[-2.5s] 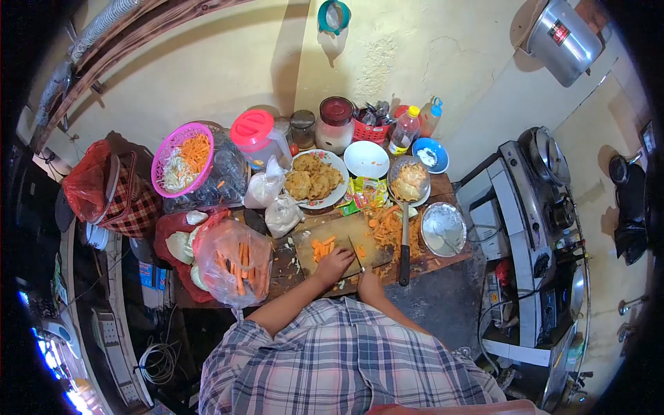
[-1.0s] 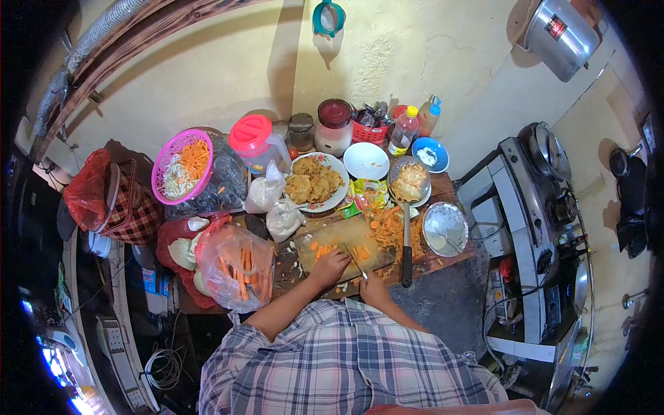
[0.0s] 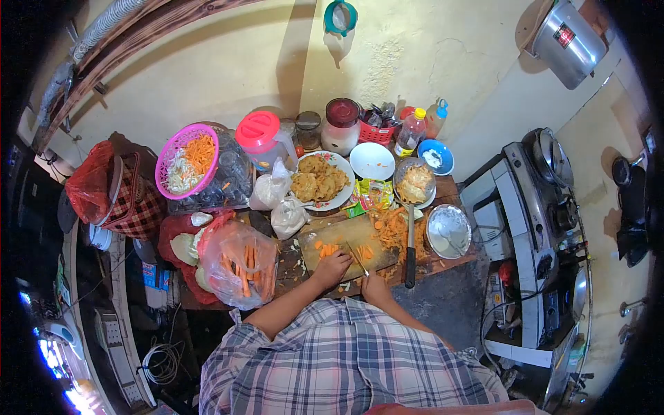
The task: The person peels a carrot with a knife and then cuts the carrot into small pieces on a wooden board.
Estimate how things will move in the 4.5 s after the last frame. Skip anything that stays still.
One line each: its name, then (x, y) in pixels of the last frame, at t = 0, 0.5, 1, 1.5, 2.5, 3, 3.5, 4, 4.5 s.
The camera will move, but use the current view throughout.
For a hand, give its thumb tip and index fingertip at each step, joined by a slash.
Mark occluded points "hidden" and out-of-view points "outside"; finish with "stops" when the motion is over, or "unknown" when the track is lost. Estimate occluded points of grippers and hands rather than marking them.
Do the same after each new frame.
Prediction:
carrot slices: hidden hidden hidden (329, 250) (329, 250) (333, 245) (353, 260) (350, 256) (351, 262)
left hand: (347, 267)/(351, 260) (347, 266)/(352, 259) (347, 267)/(351, 260) (347, 267)/(352, 260) (348, 268)/(353, 260) (334, 250)/(333, 238) (354, 267)/(353, 264) (351, 260)/(351, 255) (351, 274)/(353, 264)

